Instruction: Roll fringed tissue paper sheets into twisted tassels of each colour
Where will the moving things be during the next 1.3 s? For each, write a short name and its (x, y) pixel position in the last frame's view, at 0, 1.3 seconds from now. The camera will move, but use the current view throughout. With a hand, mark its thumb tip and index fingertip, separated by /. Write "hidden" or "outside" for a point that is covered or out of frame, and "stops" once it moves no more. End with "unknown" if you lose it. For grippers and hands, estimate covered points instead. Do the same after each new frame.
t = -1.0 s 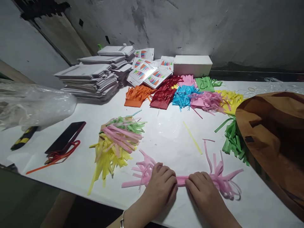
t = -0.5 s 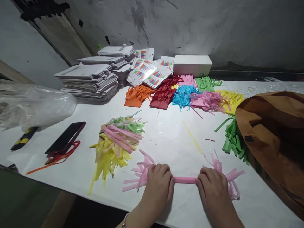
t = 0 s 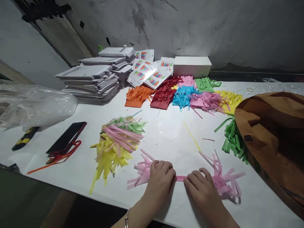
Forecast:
pink fringed tissue sheet: (180, 179) (186, 179)
left hand: (172, 175)/(175, 179) (182, 179)/(180, 185)
right hand: (192, 182)/(185, 186) (197, 174)/(194, 181)

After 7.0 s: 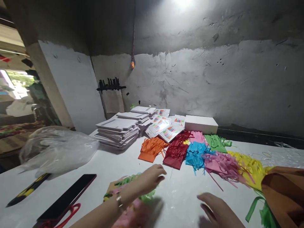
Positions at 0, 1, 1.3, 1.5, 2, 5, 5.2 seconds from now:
stack of blue fringed tissue: (197, 155) (197, 150) (197, 152) (197, 153) (197, 152) (201, 133) (197, 149)
blue fringed tissue sheet: hidden hidden hidden hidden hidden (271, 168) (262, 174)
left hand: (162, 177)/(166, 176) (194, 171)/(193, 169) (192, 170)/(190, 169) (190, 167)/(188, 166) (192, 162)/(191, 159) (198, 129)/(197, 128) (199, 150)/(198, 148)

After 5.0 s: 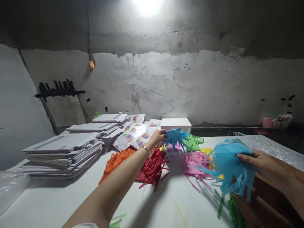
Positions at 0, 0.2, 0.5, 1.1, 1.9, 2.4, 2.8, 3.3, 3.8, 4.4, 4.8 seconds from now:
stack of blue fringed tissue: (176, 137) (173, 155) (176, 158) stops
blue fringed tissue sheet: (231, 163) (225, 172) (206, 202) outside outside outside outside outside outside outside outside
left hand: (171, 135)/(170, 133) (173, 158)/(173, 155) (208, 220)/(218, 175) outside unknown
right hand: (236, 154)/(236, 160) (229, 167)/(230, 174) (212, 214)/(213, 215) outside unknown

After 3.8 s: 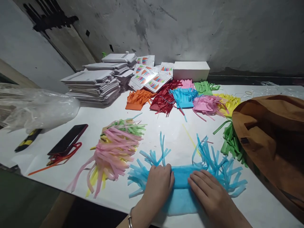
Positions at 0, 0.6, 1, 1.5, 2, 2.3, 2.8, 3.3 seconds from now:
left hand: (170, 171)/(170, 176) (175, 183)/(179, 185) (169, 176)/(170, 180) (171, 178)/(173, 175) (171, 184)/(174, 188) (168, 179)/(170, 182) (175, 181)/(175, 186) (172, 180)/(175, 185)
right hand: (200, 188)/(189, 182) (196, 190)/(187, 184) (193, 172)/(195, 179) (188, 184)/(183, 183) (194, 179)/(193, 182) (192, 172)/(194, 178) (184, 182)/(181, 186) (195, 179)/(191, 182)

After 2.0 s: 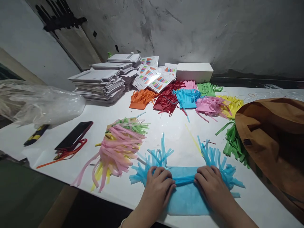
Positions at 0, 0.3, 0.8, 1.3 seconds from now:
left hand: (173, 182)/(176, 186) (170, 177)/(173, 180) (177, 179)/(177, 184) (175, 178)/(177, 183)
right hand: (196, 177)/(195, 181) (194, 171)/(196, 177) (186, 180)/(183, 184) (198, 178)/(194, 180)

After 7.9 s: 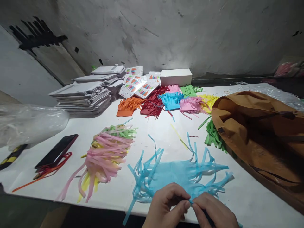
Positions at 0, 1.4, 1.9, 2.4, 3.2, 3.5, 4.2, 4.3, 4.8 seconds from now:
blue fringed tissue sheet: (190, 202) (169, 197) (102, 148) stops
blue fringed tissue sheet: (176, 175) (176, 175) (174, 178) (175, 175) (177, 183) (178, 181) (177, 178) (176, 178) (175, 181)
left hand: (189, 203)/(189, 201) (143, 197)/(148, 194) (166, 203)/(172, 194) (168, 196)/(175, 191) (166, 195)/(173, 195) (166, 182)/(169, 191) (165, 173)/(167, 179) (166, 173)/(168, 174) (164, 184)/(169, 189)

